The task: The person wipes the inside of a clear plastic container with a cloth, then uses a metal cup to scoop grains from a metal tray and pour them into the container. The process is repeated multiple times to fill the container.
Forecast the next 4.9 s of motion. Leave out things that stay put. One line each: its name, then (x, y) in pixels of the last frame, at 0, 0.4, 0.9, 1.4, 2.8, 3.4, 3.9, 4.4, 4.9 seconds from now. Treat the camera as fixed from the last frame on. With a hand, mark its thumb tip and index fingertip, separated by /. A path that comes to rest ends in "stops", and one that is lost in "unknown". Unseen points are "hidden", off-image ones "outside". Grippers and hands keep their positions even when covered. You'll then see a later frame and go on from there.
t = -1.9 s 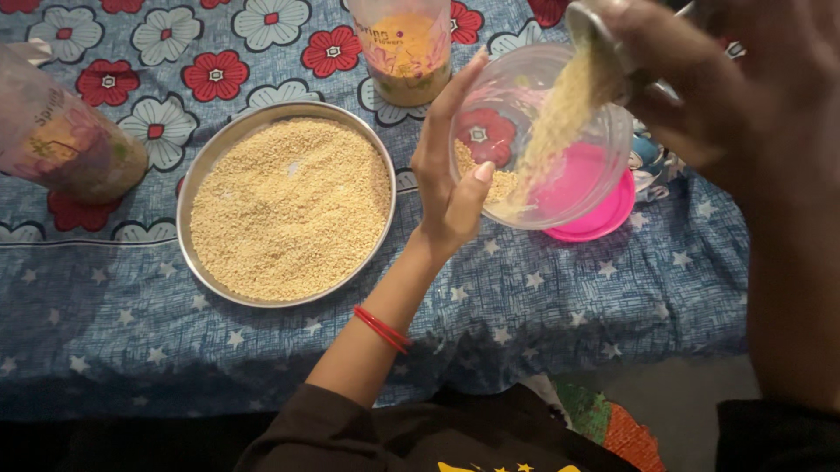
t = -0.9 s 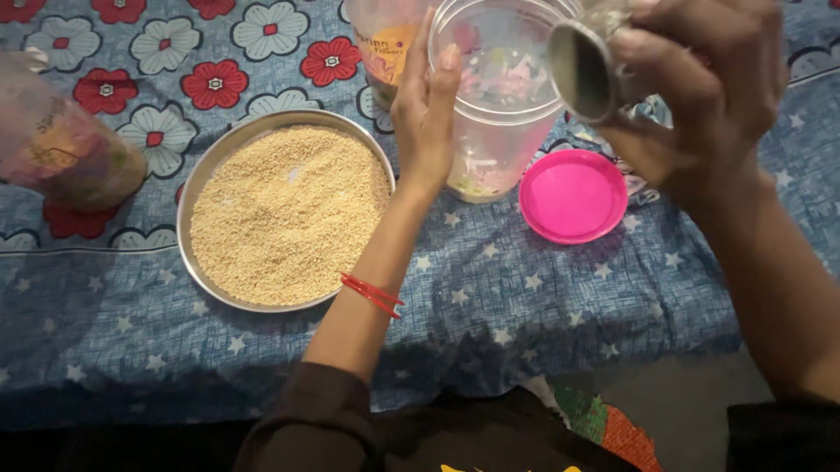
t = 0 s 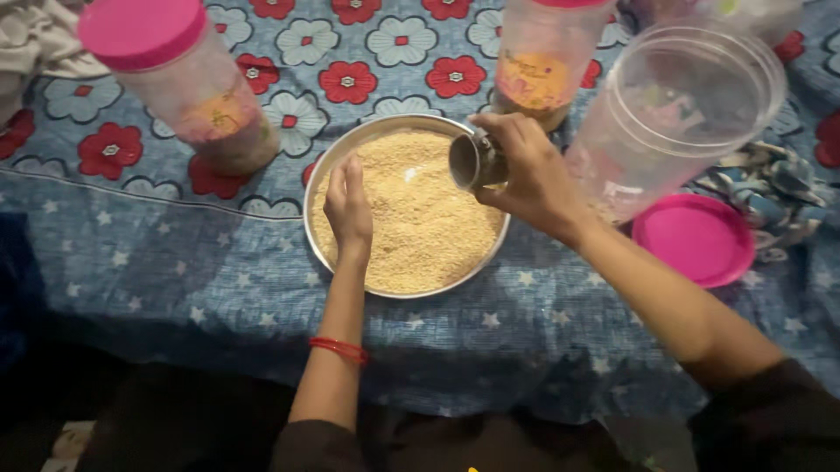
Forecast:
small metal cup with handle: (480, 160) (449, 181) (412, 185) (395, 191) outside outside outside outside outside
large clear plastic container without lid: (663, 128) (663, 128) (663, 128) (663, 128) (650, 146) (677, 188) (684, 205) (680, 207) (675, 156)
left hand: (352, 162)/(354, 155) (343, 186)/(346, 177) (352, 191)/(363, 182) (355, 181)/(370, 172) (679, 89)/(649, 32) (683, 186)/(684, 100) (678, 204)/(683, 121) (677, 207)/(677, 127) (698, 174)/(643, 98)
right hand: (481, 191)/(475, 124) (450, 203)/(430, 142) (415, 210)/(393, 146) (397, 216)/(386, 153) (822, 47)/outside outside outside (826, 150)/(820, 165) (821, 60)/outside

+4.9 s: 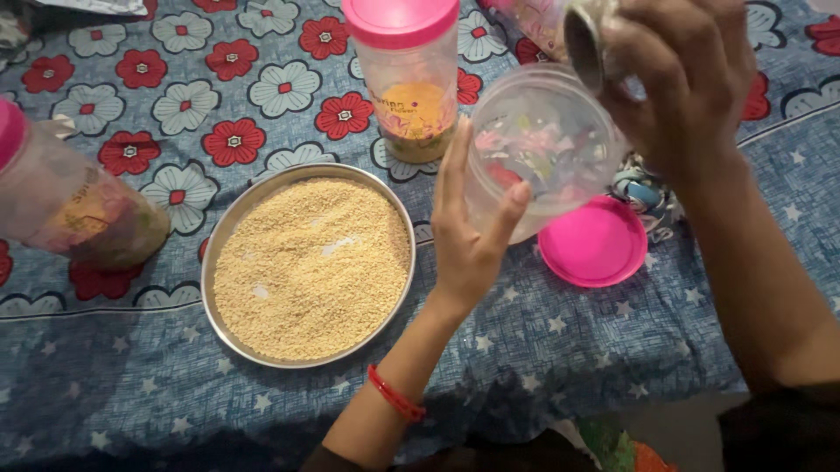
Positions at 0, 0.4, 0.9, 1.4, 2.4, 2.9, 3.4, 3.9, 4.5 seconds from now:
small metal cup with handle: (610, 45) (601, 51) (346, 212) (346, 241) (305, 252) (383, 142) (627, 37) (623, 40) (609, 31)
left hand: (522, 189)/(463, 124) (477, 169)/(416, 108) (235, 239)/(213, 203) (274, 298)/(271, 278) (274, 257)/(274, 240) (308, 179)/(317, 159) (484, 112)/(473, 78) (479, 112)/(478, 73) (479, 115)/(479, 72)
right hand: (601, 64)/(620, 39) (577, 96)/(629, 24) (350, 254)/(353, 162) (362, 268)/(320, 212) (299, 288)/(311, 223) (373, 208)/(423, 93) (612, 84)/(679, 48) (624, 69)/(665, 51) (614, 63)/(637, 61)

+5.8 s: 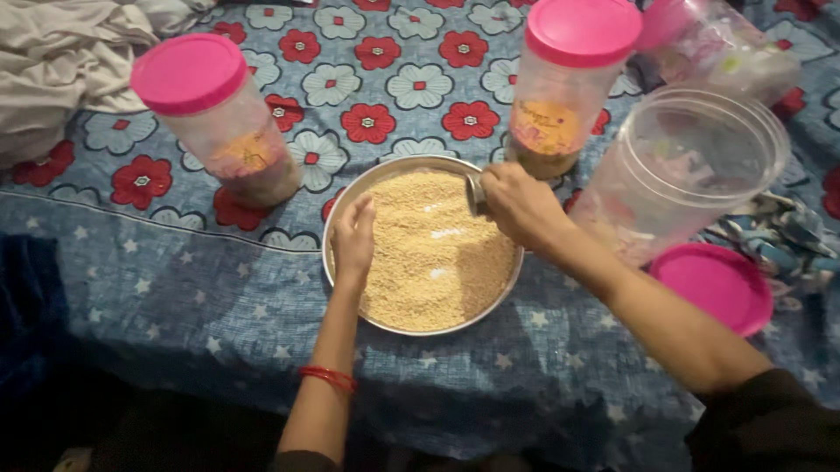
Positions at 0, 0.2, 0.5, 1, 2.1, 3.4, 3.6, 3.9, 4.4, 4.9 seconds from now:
small metal cup with handle: (479, 194) (474, 213) (445, 221) (405, 236) outside (657, 114) (504, 171) (478, 188) (450, 179) (407, 189)
left hand: (369, 204)/(371, 195) (369, 213)/(364, 203) (387, 220)/(380, 215) (371, 222)/(377, 211) (613, 122)/(616, 94) (434, 146)/(434, 125) (364, 179)/(365, 166) (345, 193)/(352, 190) (379, 177)/(387, 178) (388, 182)/(397, 182)
right hand: (486, 209)/(488, 189) (481, 221)/(476, 206) (453, 232)/(449, 215) (413, 255)/(416, 235) (802, 105)/outside (652, 169)/(701, 152) (514, 210)/(522, 169) (481, 205)/(481, 179) (456, 184)/(453, 172) (413, 201)/(410, 183)

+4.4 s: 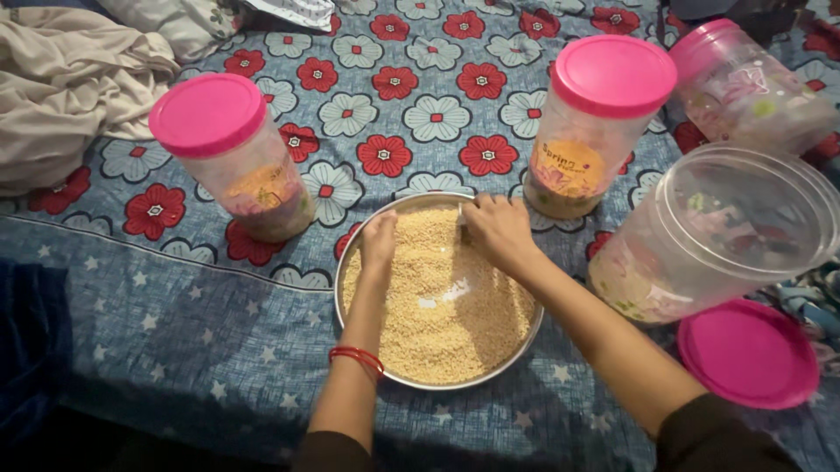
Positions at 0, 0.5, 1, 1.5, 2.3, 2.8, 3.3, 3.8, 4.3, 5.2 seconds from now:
small metal cup with handle: (467, 222) (423, 232) (468, 217) (814, 109) outside outside (535, 278) (501, 306) (477, 326) (466, 308)
left hand: (391, 214)/(399, 214) (401, 220)/(410, 219) (413, 200)/(423, 176) (573, 174)/(584, 143) (678, 186)/(677, 154) (629, 196)/(630, 164) (422, 280)/(424, 256) (375, 329)/(378, 316) (408, 357)/(408, 331) (434, 310)/(438, 293)
right hand: (473, 227)/(470, 215) (428, 245)/(426, 227) (463, 244)/(475, 202) (755, 177)/(829, 104) outside outside (575, 286)/(565, 282) (524, 292)/(511, 285) (490, 345)/(481, 323) (471, 336)/(467, 290)

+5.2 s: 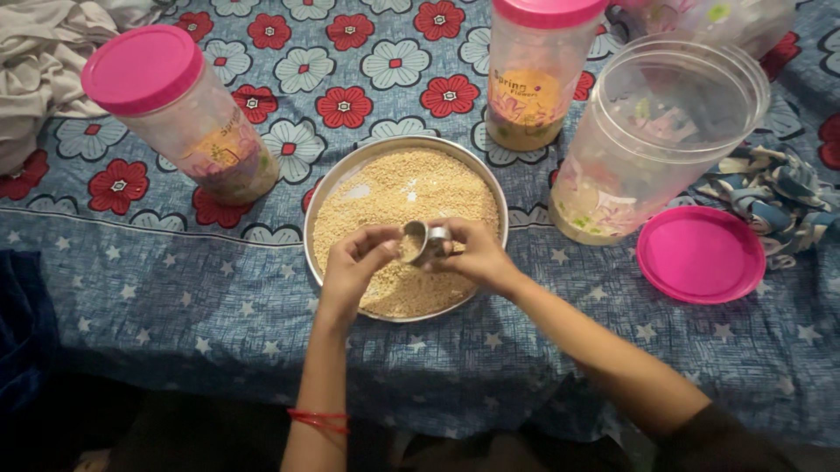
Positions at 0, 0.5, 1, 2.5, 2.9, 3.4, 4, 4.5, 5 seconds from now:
small metal cup with handle: (423, 244) (475, 182) (743, 31) (762, 57) (481, 195) (465, 220) (413, 250) (416, 248) (489, 155)
left hand: (392, 247)/(396, 233) (424, 197)/(430, 178) (577, 107)/(575, 77) (583, 115)/(565, 79) (407, 181)/(411, 163) (345, 230)/(343, 221) (368, 243)/(381, 229) (366, 237)/(378, 213) (356, 189)/(369, 160)
right hand: (429, 269)/(423, 227) (479, 215)/(496, 175) (710, 87)/(791, 32) (748, 94)/(773, 116) (501, 220)/(518, 210) (465, 231)/(460, 219) (423, 269)/(414, 248) (431, 266)/(425, 249) (488, 194)/(510, 135)

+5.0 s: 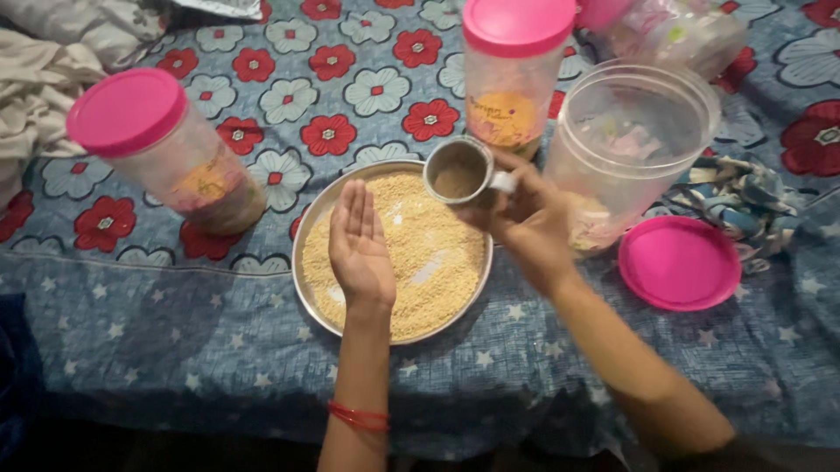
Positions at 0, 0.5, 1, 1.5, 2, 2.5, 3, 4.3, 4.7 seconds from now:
small metal cup with handle: (466, 176) (731, 42) (770, 46) (763, 29) (641, 77) (441, 211) (409, 217) (426, 214) (572, 125)
left hand: (340, 213)/(352, 184) (557, 149)/(559, 109) (589, 161)/(591, 117) (584, 164)/(567, 120) (453, 195)/(435, 173) (337, 249)/(329, 231) (332, 240)/(327, 226) (377, 207)/(367, 182) (482, 154)/(480, 121)
right hand: (467, 213)/(485, 156) (704, 91)/(755, 84) (755, 83)/(776, 106) (749, 78)/(772, 98) (641, 117)/(671, 131) (455, 223)/(449, 210) (420, 240)/(410, 215) (422, 244)/(432, 200) (574, 177)/(595, 127)

